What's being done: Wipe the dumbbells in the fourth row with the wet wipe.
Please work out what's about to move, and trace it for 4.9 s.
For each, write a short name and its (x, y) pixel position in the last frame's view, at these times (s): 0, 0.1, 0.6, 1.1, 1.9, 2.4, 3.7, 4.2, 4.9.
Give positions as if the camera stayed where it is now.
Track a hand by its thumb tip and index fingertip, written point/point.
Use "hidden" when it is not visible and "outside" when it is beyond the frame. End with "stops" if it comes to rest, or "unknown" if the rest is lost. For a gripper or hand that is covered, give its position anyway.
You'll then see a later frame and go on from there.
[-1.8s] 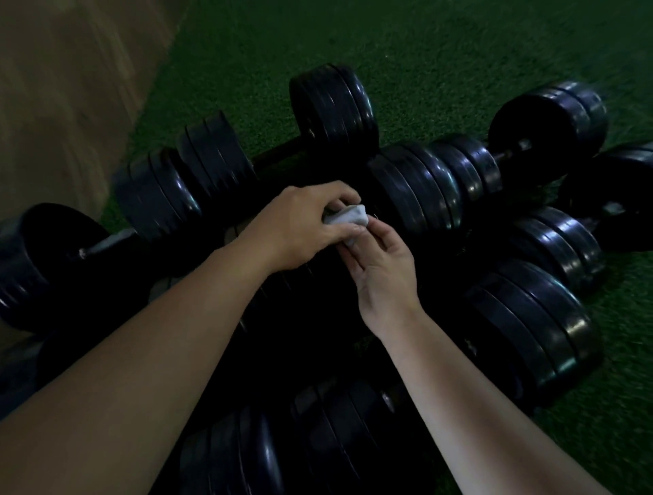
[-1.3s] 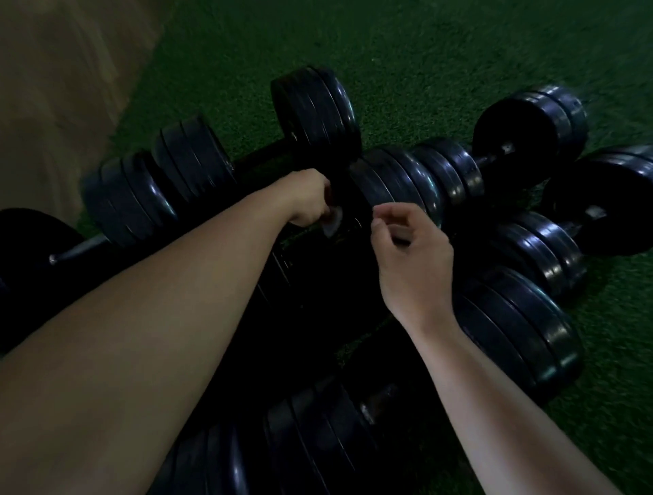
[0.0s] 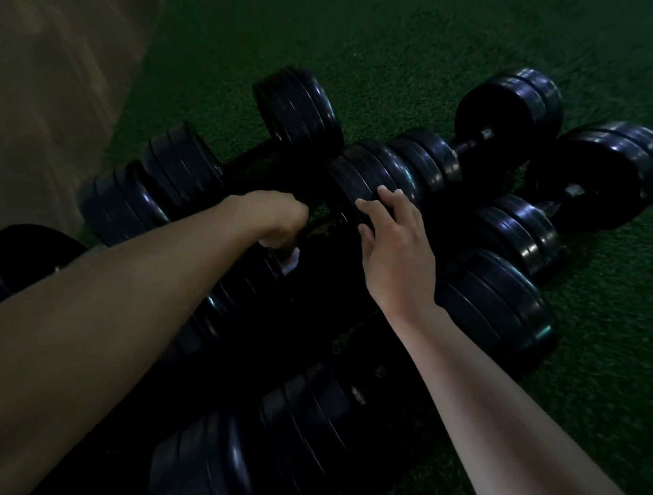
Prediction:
white wet wipe: (289, 260) (296, 275) (330, 262) (411, 342) (409, 353) (423, 350) (425, 351) (428, 360) (392, 368)
left hand: (294, 266)/(281, 259) (306, 275)/(291, 275) (338, 262)/(336, 246) (418, 335)/(408, 328) (413, 354)/(402, 346) (428, 345)/(414, 343) (429, 351)/(418, 337) (428, 346)/(424, 350) (392, 367)/(382, 358)
right hand: (364, 230)/(362, 203) (366, 229)/(363, 201) (409, 262)/(406, 242) (465, 330)/(457, 302) (469, 333)/(459, 299) (479, 336)/(462, 299) stops

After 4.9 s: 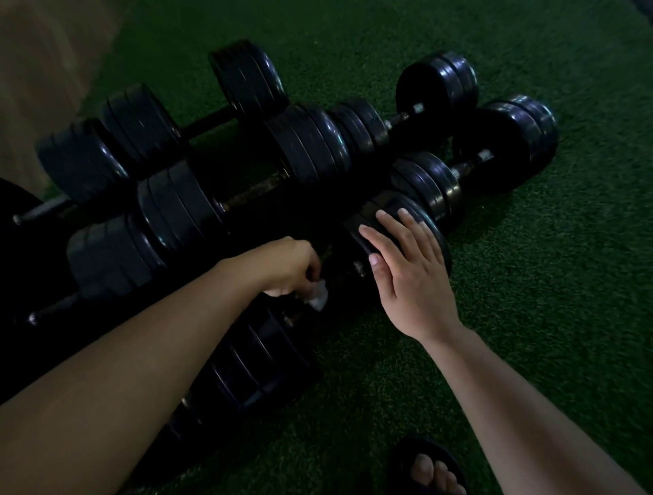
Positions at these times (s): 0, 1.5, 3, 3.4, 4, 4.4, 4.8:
white wet wipe: (317, 295) (304, 305) (341, 303) (344, 298) (338, 294) (348, 290) (349, 289)
left hand: (317, 293)/(309, 287) (309, 301)/(294, 301) (269, 267)/(271, 264) (267, 267)/(270, 274) stops
right hand: (376, 252)/(369, 224) (374, 252)/(367, 228) (343, 307)/(343, 304) (361, 299)/(349, 286) (340, 291)/(338, 286) (352, 286)/(351, 281) (348, 290)/(349, 283)

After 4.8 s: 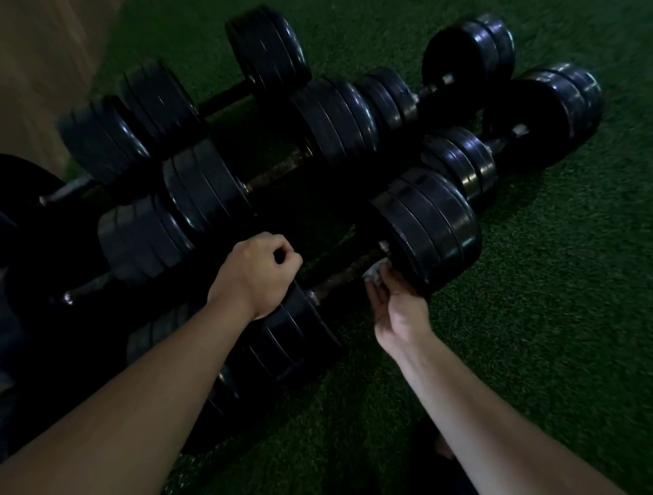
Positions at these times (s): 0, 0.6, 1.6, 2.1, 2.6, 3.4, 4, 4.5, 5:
white wet wipe: (375, 272) (367, 278) (333, 299) (334, 279) (319, 287) (330, 303) (357, 301) (358, 283) (363, 279)
right hand: (375, 272)/(376, 265) (365, 279)/(366, 272) (328, 296)/(322, 302) (331, 283)/(326, 282) (335, 293)/(316, 289) (352, 317)/(331, 300) (357, 294)/(349, 301) (361, 282)/(358, 276) (363, 276)/(362, 272)

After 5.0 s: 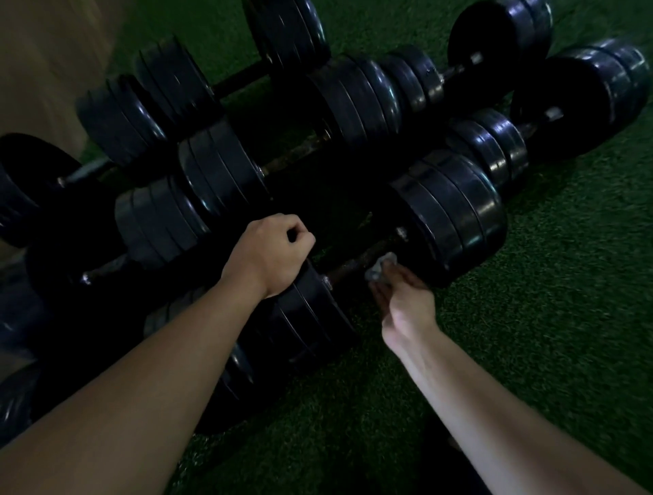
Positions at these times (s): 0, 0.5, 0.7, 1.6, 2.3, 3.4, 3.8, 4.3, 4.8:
white wet wipe: (381, 267) (388, 264) (358, 280) (353, 255) (342, 265) (390, 232) (397, 244) (394, 248) (356, 257)
left hand: (307, 228)/(309, 239) (308, 229)/(310, 240) (307, 228)/(311, 239) (308, 229)/(310, 242) (309, 229)/(310, 241) (395, 223)/(391, 218) (401, 233)/(400, 234) (382, 242)/(385, 241) (365, 264)/(360, 255)
right hand: (380, 264)/(380, 260) (385, 259)/(384, 255) (353, 276)/(354, 276) (370, 268)/(350, 258) (354, 276)/(338, 270) (442, 229)/(432, 217) (453, 234)/(453, 214) stops

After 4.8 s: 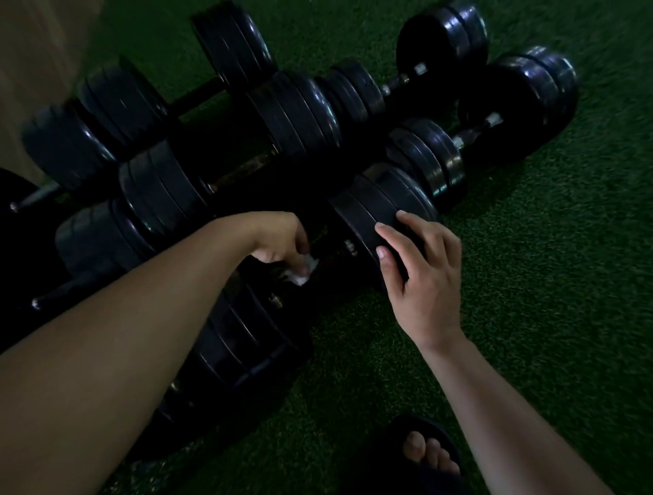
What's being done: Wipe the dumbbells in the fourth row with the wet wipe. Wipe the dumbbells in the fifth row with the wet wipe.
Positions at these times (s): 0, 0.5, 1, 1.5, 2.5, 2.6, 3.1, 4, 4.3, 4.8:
white wet wipe: (301, 269) (292, 266) (341, 146) (385, 55) (403, 61) (405, 60) (407, 66) (400, 73) (380, 89) (388, 80)
left hand: (310, 276)/(305, 267) (310, 260)/(297, 269) (347, 145)/(348, 137) (393, 52)/(390, 48) (400, 63)/(404, 57) (406, 58)/(408, 55) (405, 61)/(406, 67) (402, 71)/(403, 73) (378, 95)/(372, 85) (391, 80)/(387, 74)
right hand: (383, 245)/(384, 224) (383, 243)/(383, 224) (403, 193)/(399, 185) (446, 80)/(442, 77) (444, 23)/outside stops

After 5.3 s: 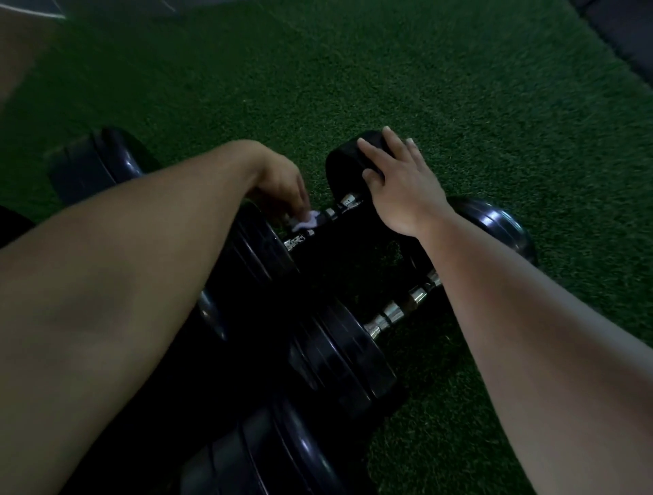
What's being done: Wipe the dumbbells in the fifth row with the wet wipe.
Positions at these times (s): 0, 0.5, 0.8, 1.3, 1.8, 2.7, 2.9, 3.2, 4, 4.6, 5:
white wet wipe: (305, 220) (321, 214) (300, 228) (306, 226) (334, 203) (343, 227) (347, 222) (339, 215) (336, 216) (316, 230) (299, 238)
left hand: (302, 219)/(302, 221) (318, 218)/(311, 218) (297, 234)/(290, 226) (305, 236)/(302, 221) (322, 205)/(328, 200) (298, 217)/(283, 193) (299, 216)/(285, 194) (297, 219)/(287, 197) (293, 220)/(281, 201) (286, 268)/(258, 191) (288, 267)/(260, 196)
right hand: (367, 168)/(362, 136) (366, 166)/(361, 134) (366, 167)/(361, 135) (365, 169)/(366, 138) (324, 191)/(329, 186) (347, 224)/(346, 212) (350, 230)/(347, 211) (343, 210)/(340, 208) (336, 213)/(335, 210) (314, 230)/(311, 226) (288, 245)/(293, 254)

